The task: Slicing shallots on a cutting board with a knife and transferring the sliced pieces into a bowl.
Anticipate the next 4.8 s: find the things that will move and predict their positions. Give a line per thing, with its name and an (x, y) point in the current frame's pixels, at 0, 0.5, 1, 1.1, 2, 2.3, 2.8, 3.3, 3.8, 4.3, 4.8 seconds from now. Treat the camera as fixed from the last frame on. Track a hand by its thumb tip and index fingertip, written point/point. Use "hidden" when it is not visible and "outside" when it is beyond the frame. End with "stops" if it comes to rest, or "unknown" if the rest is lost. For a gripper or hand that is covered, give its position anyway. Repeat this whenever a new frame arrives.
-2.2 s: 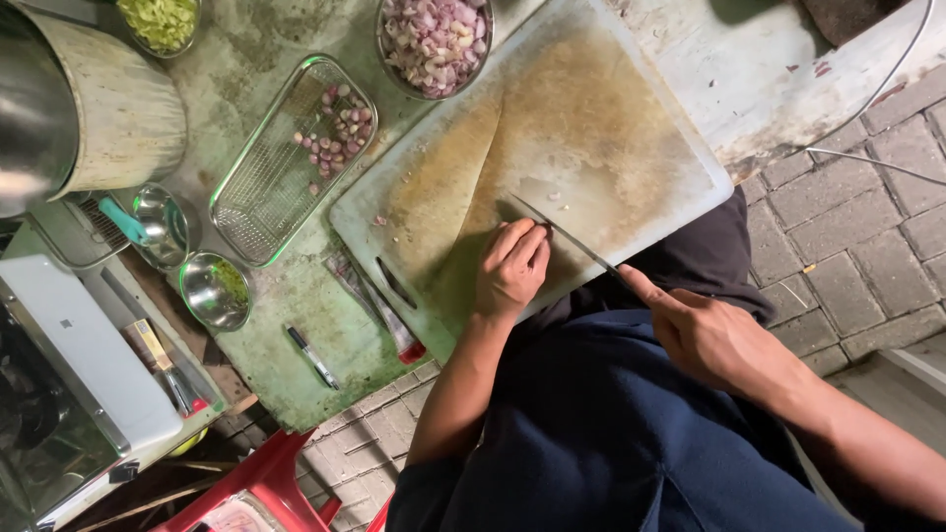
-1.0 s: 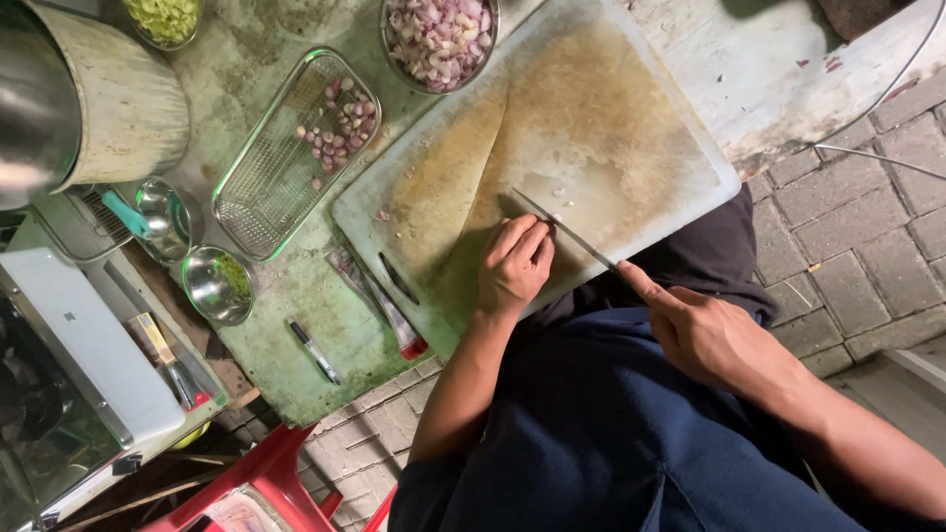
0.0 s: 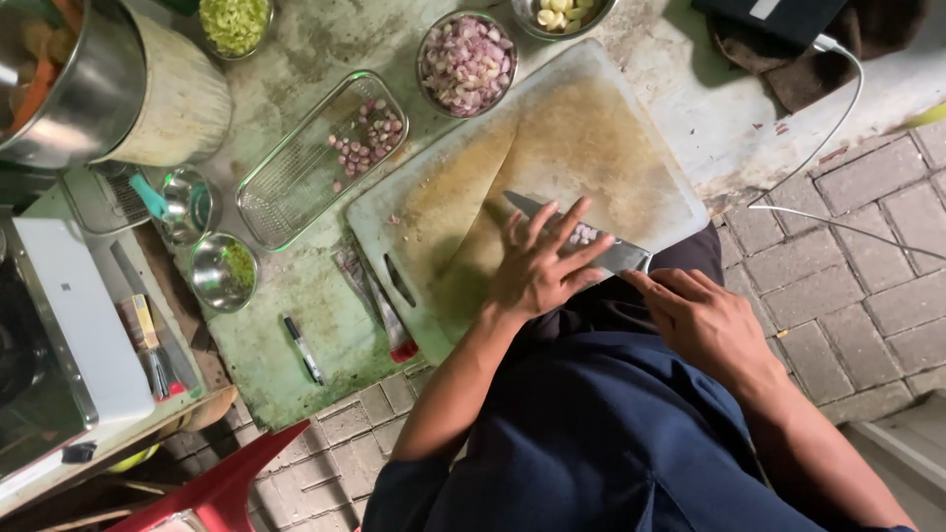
large chef's knife with black handle: (612, 251) (672, 281) (615, 278) (599, 279) (536, 176) (610, 214) (633, 205) (624, 207) (621, 218) (620, 226) (607, 259)
small peeled shallot: (582, 235) (535, 220) (552, 220) (553, 218) (449, 68) hidden hidden hidden hidden hidden hidden
left hand: (598, 269)/(601, 234) (560, 264)/(562, 205) (544, 229)/(553, 203) (546, 230)/(556, 210) (454, 68)/(451, 49) (453, 48)/(466, 29) (406, 50)/(413, 54) (381, 131)/(385, 120) (377, 118)/(384, 119) (488, 195)/(490, 198) (558, 213)/(559, 226)
right hand: (650, 298)/(626, 270) (726, 340)/(694, 302) (662, 315)/(638, 282) (642, 314)/(620, 281) (578, 214)/(553, 183) (648, 257)/(628, 222) (676, 259)/(659, 217) (665, 262)/(654, 219) (660, 268)/(649, 224) (652, 276)/(649, 225) (655, 319)/(636, 268)

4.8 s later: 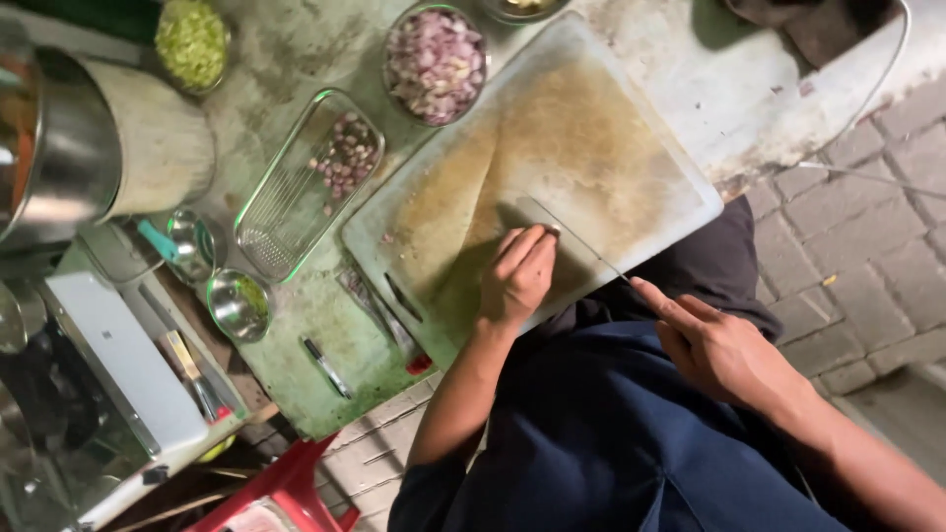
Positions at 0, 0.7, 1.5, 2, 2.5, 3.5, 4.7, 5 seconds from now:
large chef's knife with black handle: (610, 267) (596, 267) (593, 261) (601, 270) (574, 243) (582, 236) (577, 248) (622, 261)
right hand: (666, 329)/(642, 276) (646, 333)/(619, 281) (639, 329)/(613, 274) (656, 332)/(623, 280) (626, 299)/(596, 256) (633, 294)/(602, 242) (635, 306)/(598, 257) (677, 317)/(640, 282)

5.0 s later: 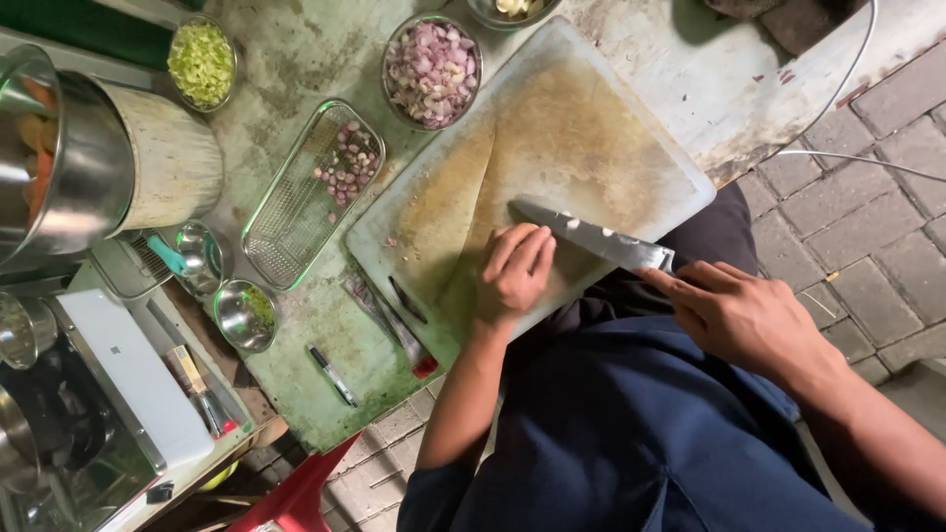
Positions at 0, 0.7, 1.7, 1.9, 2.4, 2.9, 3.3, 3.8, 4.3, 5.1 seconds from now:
large chef's knife with black handle: (622, 248) (704, 268) (598, 262) (590, 264) (534, 228) (605, 146) (627, 116) (599, 119) (589, 132) (608, 137)
small peeled shallot: (565, 225) (547, 228) (547, 224) (544, 222) (475, 181) hidden hidden hidden hidden hidden
left hand: (551, 234)/(551, 232) (536, 239)/(527, 210) (555, 233)/(536, 201) (552, 237)/(543, 216) (481, 192)/(481, 179) (421, 68)/(424, 56) (381, 67)/(382, 61) (343, 179)/(341, 163) (340, 180)/(343, 173) (517, 243)/(507, 223)
right hand: (680, 300)/(641, 267) (770, 320)/(740, 275) (650, 296)/(622, 264) (644, 299)/(617, 266) (583, 273)/(551, 239) (644, 214)/(620, 174) (663, 177)/(650, 127) (630, 175)/(608, 132) (620, 185)/(594, 155) (631, 202)/(624, 149)

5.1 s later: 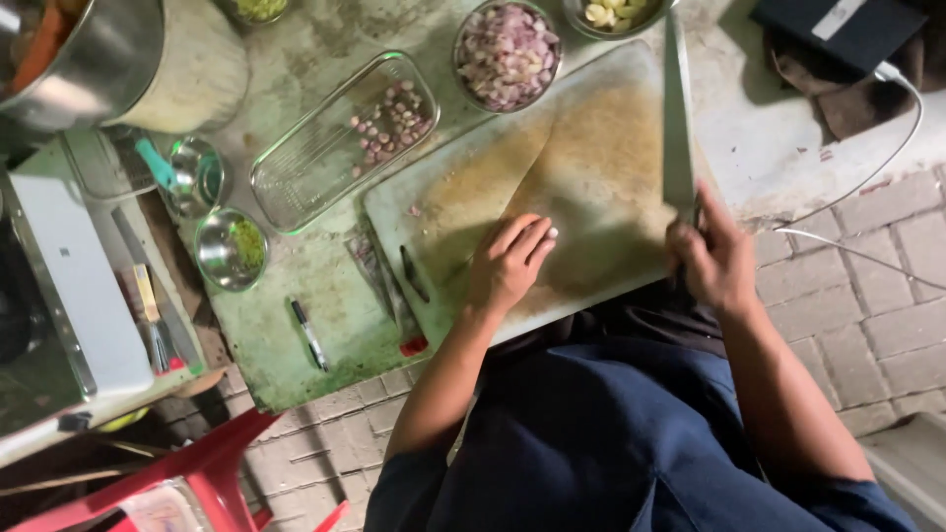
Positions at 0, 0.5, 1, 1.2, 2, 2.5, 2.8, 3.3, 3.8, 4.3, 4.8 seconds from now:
large chef's knife with black handle: (678, 163) (621, 265) (638, 259) (635, 257) (643, 286) (629, 286) (621, 267) (647, 307) (626, 285) (671, 303) (669, 315)
small peeled shallot: (551, 232) (566, 219) (575, 215) (572, 219) (603, 230) (592, 232) (588, 234) (596, 232) (593, 233) (600, 230) (606, 224)
left hand: (557, 242)/(553, 220) (566, 222)/(569, 221) (570, 214)/(573, 212) (568, 220)/(571, 225) (600, 226)/(600, 235) (587, 229)/(592, 233) (584, 234)/(590, 235) (592, 230)/(591, 236) (584, 230)/(587, 235) (595, 229)/(597, 238) (603, 229)/(614, 217)
right hand: (682, 229)/(690, 178) (665, 326)/(643, 283) (675, 328)/(661, 274) (683, 323)/(668, 273) (686, 361)/(672, 304) (664, 367)/(653, 309) (662, 347)/(645, 286) (690, 381)/(675, 326) (669, 358)/(652, 302) (705, 368)/(687, 322) (703, 360)/(686, 318)

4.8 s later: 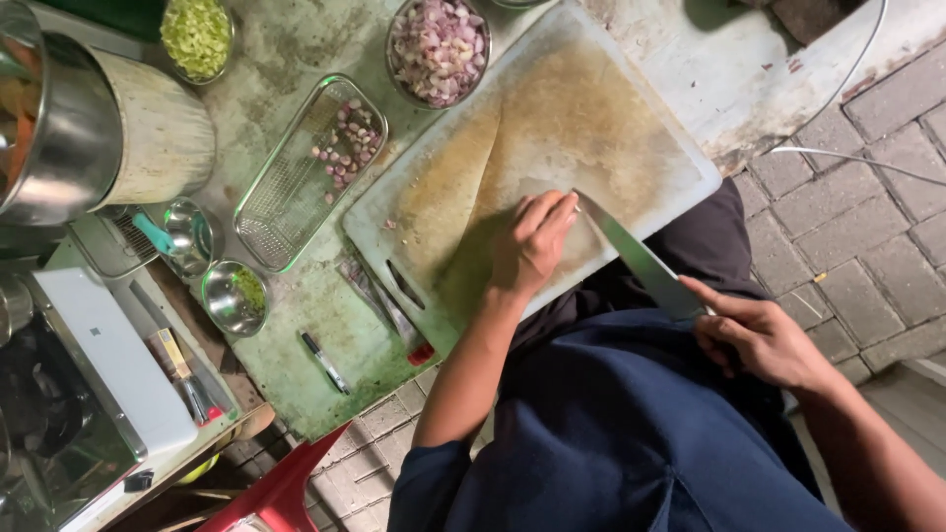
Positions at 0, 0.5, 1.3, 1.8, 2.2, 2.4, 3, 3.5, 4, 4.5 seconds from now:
large chef's knife with black handle: (661, 281) (594, 235) (632, 229) (611, 249) (605, 255) (591, 245) (616, 261) (568, 226) (610, 257) (578, 236)
small peeled shallot: (573, 204) (499, 151) hidden hidden hidden hidden hidden hidden hidden hidden
left hand: (569, 210)/(575, 196) (500, 155)/(502, 148) (497, 196)/(489, 212) (525, 201)/(532, 202) (525, 200)/(528, 200) (524, 201)/(528, 199) (530, 199)/(531, 198) (522, 202)/(529, 202) (528, 199)/(528, 203) (524, 208)/(530, 203)
right hand: (703, 321)/(680, 280) (640, 274)/(613, 231) (675, 279)/(657, 228) (661, 304)/(637, 256) (663, 313)/(628, 269) (641, 310)/(613, 260) (674, 320)/(645, 274) (619, 283)/(592, 237) (666, 313)/(638, 282) (630, 293)/(598, 245)

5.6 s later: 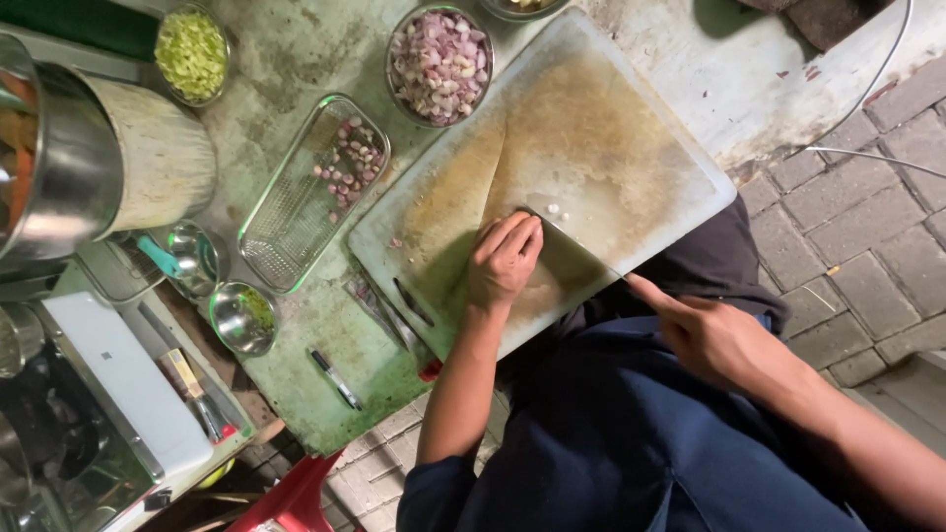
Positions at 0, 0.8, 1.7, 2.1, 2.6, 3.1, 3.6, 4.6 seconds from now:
large chef's knife with black handle: (609, 267) (602, 265) (612, 270) (607, 270) (592, 257) (602, 253) (661, 277) (625, 277)
small peeled shallot: (544, 214) (540, 214) (541, 214) (541, 215) (541, 214) (540, 218) (548, 223) (566, 221)
left hand: (532, 218)/(537, 220) (527, 217)/(532, 217) (527, 215)/(532, 218) (526, 216)/(531, 216) (526, 219)/(529, 218) (533, 225)/(533, 236) (581, 271)/(576, 224) (564, 239)/(572, 213)
right hand: (668, 323)/(631, 274) (665, 327)/(625, 290) (671, 326)/(636, 273) (667, 325)/(632, 273) (648, 313)/(616, 263) (659, 306)/(624, 260) (705, 335)/(676, 299) (665, 310)/(640, 279)

